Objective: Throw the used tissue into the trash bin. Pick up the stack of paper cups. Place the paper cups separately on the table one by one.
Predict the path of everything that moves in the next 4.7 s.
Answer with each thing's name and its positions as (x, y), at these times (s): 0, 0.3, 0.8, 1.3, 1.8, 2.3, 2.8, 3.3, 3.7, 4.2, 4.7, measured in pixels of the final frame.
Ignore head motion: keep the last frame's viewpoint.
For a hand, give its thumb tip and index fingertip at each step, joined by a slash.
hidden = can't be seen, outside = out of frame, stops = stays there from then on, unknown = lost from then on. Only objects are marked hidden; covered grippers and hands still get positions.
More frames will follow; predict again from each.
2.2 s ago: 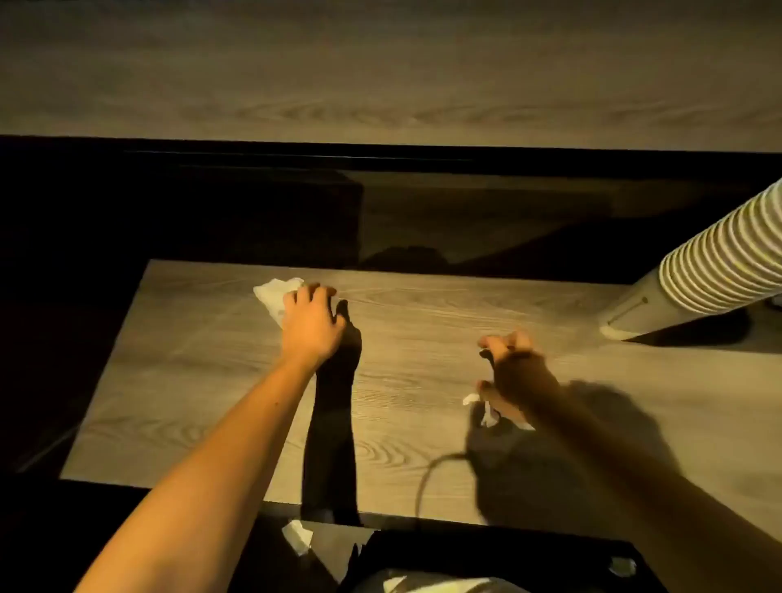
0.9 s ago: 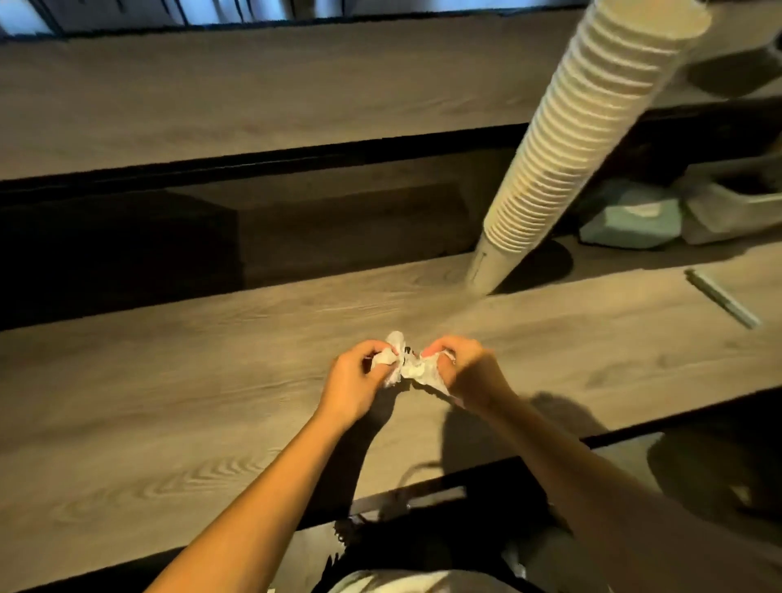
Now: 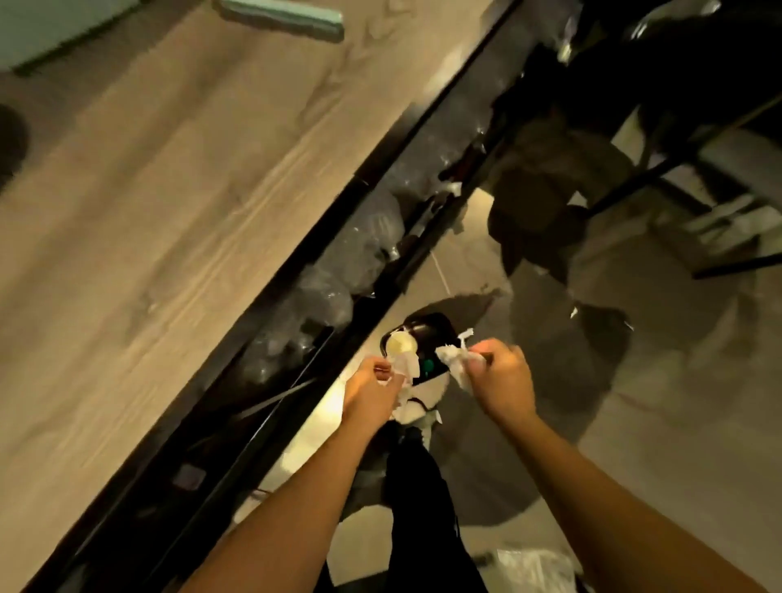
crumpled white tissue: (402, 363) (414, 351) (407, 342) outside hidden hidden hidden hidden hidden hidden hidden
crumpled white tissue: (457, 361) (451, 355) (403, 403) outside hidden hidden hidden hidden hidden hidden hidden
left hand: (401, 371)/(392, 370) (415, 357)/(408, 354) (413, 359)/(414, 353) outside unknown
right hand: (469, 362)/(465, 360) (458, 355)/(460, 350) (435, 358)/(430, 363) outside unknown

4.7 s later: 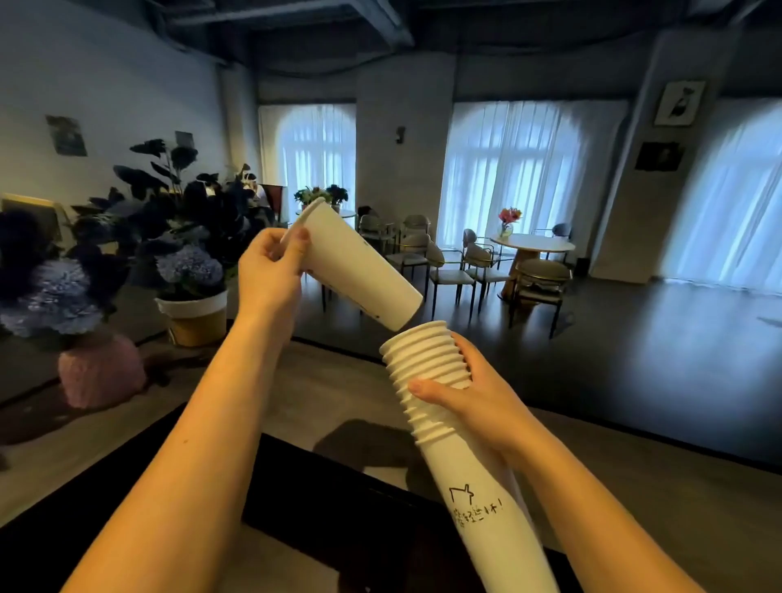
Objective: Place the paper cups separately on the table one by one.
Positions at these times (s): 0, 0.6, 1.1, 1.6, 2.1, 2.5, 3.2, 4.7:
stack of white paper cups: (464, 459) (434, 410) (431, 411) (440, 426) (465, 435) (459, 434) (469, 436) (516, 455)
white paper cup: (354, 267) (342, 332) (345, 327) stops
white paper cup: hidden hidden hidden hidden (393, 285) (387, 339) (390, 341) (389, 330)
left hand: (300, 230)/(303, 244) (348, 314)/(341, 315) (348, 311)/(346, 297) (398, 330)/(405, 335) (374, 256)/(376, 257) (390, 318)/(394, 316) (401, 324)/(404, 297) (442, 338)/(445, 337)
right hand: (412, 383)/(433, 328) (394, 344)/(419, 316) (396, 349)/(422, 322) (397, 357)/(425, 325) (419, 367)/(444, 332) (416, 366)/(445, 338) (426, 363)/(455, 332) (472, 374)/(497, 349)

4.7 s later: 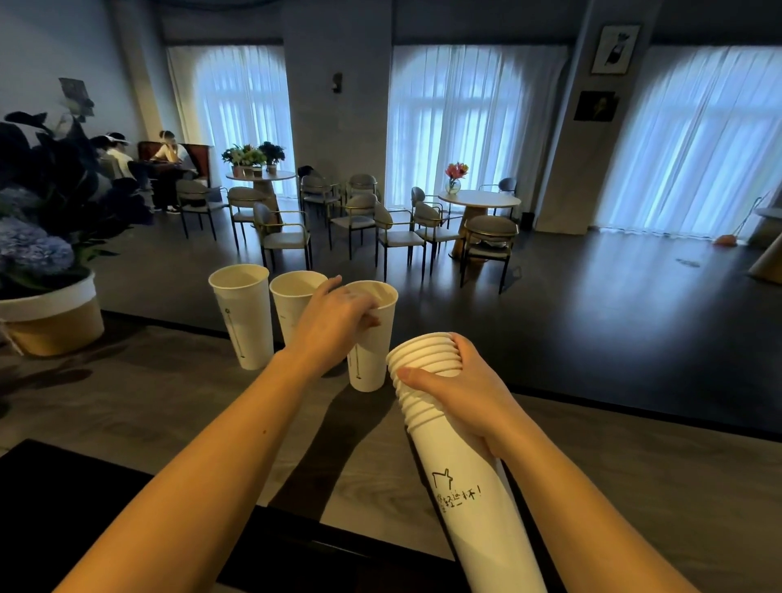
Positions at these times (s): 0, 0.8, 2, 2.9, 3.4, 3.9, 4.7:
stack of white paper cups: (461, 467) (458, 466) (525, 486) (527, 488) (614, 531) (639, 517) (639, 520)
white paper cup: hidden hidden hidden hidden (525, 306) (505, 362) (528, 350)
left hand: (370, 321)/(373, 319) (364, 323)/(371, 283) (434, 339)/(435, 322) (476, 347)/(489, 356) (490, 270)/(499, 255) (514, 344)/(517, 334) (593, 332)/(602, 350)
right hand: (401, 372)/(436, 330) (397, 371)/(431, 325) (464, 379)/(489, 351) (463, 377)/(492, 353) (524, 395)/(544, 374) (564, 386)/(583, 368) (570, 394)/(586, 369)

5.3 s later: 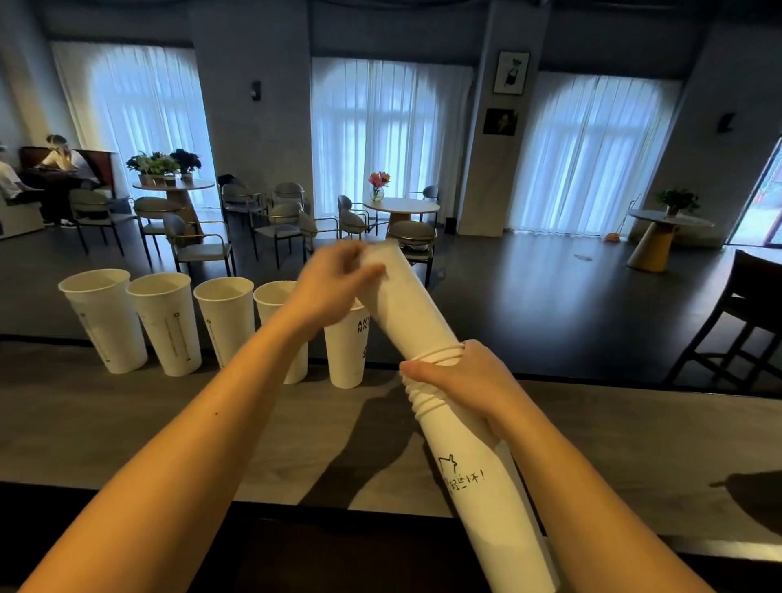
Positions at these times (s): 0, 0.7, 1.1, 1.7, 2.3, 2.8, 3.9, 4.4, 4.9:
stack of white paper cups: (474, 467) (480, 448) (483, 443) (479, 442) (511, 449) (575, 468) (554, 453) (576, 463) (615, 487)
white paper cup: (403, 300) (411, 340) (409, 340) (401, 340) (402, 332) stops
white paper cup: hidden hidden hidden hidden hidden (468, 274) (463, 344) (468, 328) (468, 328)
left hand: (382, 263)/(381, 255) (416, 331)/(414, 322) (411, 326)/(408, 321) (411, 330)/(413, 303) (460, 339)/(470, 361) (446, 253)/(445, 252) (470, 330)/(477, 306) (532, 356)/(540, 370) (515, 261)/(513, 256)
right hand: (401, 366)/(438, 354) (422, 348)/(451, 342) (424, 341)/(451, 336) (422, 344)/(450, 335) (440, 355)/(473, 337) (490, 365)/(531, 336) (490, 353)/(510, 327) (497, 370)/(535, 322) (530, 385)/(570, 356)

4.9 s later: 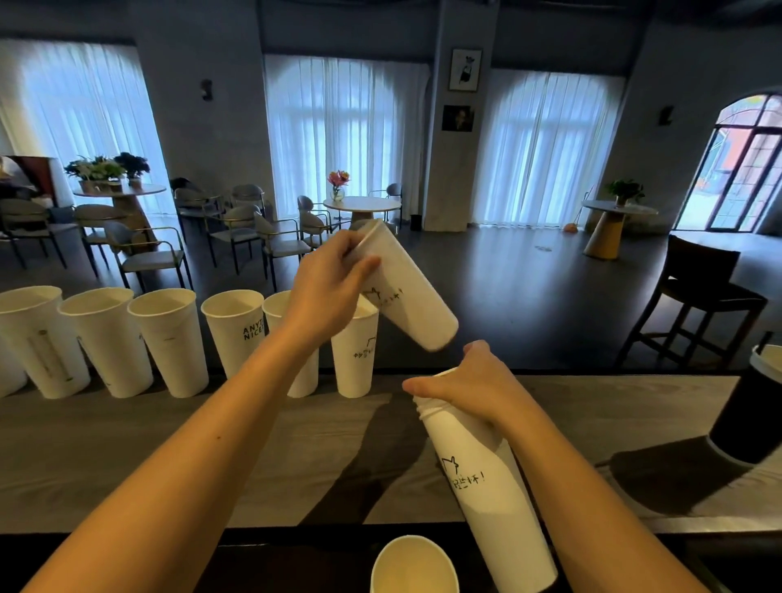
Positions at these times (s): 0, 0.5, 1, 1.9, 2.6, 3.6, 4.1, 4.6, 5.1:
stack of white paper cups: (486, 479) (499, 472) (486, 465) (505, 445) (561, 459) (553, 448) (531, 452) (282, 495) outside
white paper cup: (402, 287) (412, 348) stops
white paper cup: hidden hidden hidden hidden (491, 316) (476, 341) (474, 331) (474, 331) hidden
left hand: (376, 258)/(374, 253) (424, 328)/(420, 325) (424, 326)/(423, 316) (448, 352)/(466, 361) (486, 285)/(486, 275) (470, 334)/(478, 321) (474, 318)/(488, 336) (198, 396)/(236, 395) outside
right hand: (406, 383)/(457, 350) (426, 376)/(471, 338) (420, 373)/(461, 335) (454, 359)/(464, 352) (501, 358)/(518, 365) (502, 351)/(513, 353) (478, 347)/(484, 357) (187, 378)/(248, 384) outside

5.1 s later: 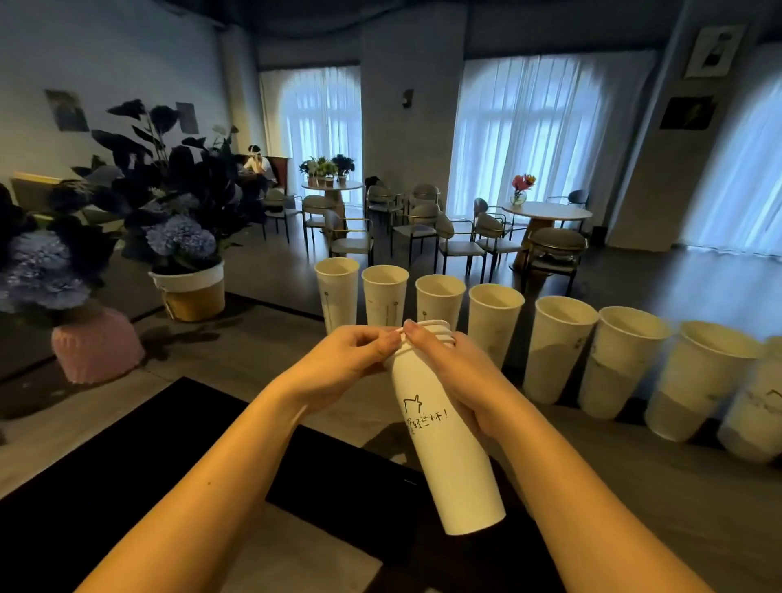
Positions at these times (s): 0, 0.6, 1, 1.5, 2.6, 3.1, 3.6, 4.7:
stack of white paper cups: (445, 430) (395, 416) (397, 410) (396, 410) (437, 417) (438, 415) (436, 415) (438, 359)
white paper cup: hidden (321, 301) (314, 323) (313, 322) (309, 316) stops
white paper cup: hidden hidden hidden hidden (355, 272) (371, 335) (367, 316) (367, 316)
left hand: (401, 330)/(419, 338) (297, 283)/(295, 288) (323, 317)/(311, 309) (321, 320)/(311, 294) (328, 251)/(334, 242) (374, 324)/(379, 315) (391, 305)/(408, 308) (425, 358)/(442, 341)
right hand: (401, 320)/(410, 340) (342, 332)/(369, 345) (342, 323)/(374, 335) (343, 323)/(373, 332) (385, 322)/(408, 342) (394, 317)/(419, 336) (403, 314)/(420, 338) (466, 358)/(488, 357)

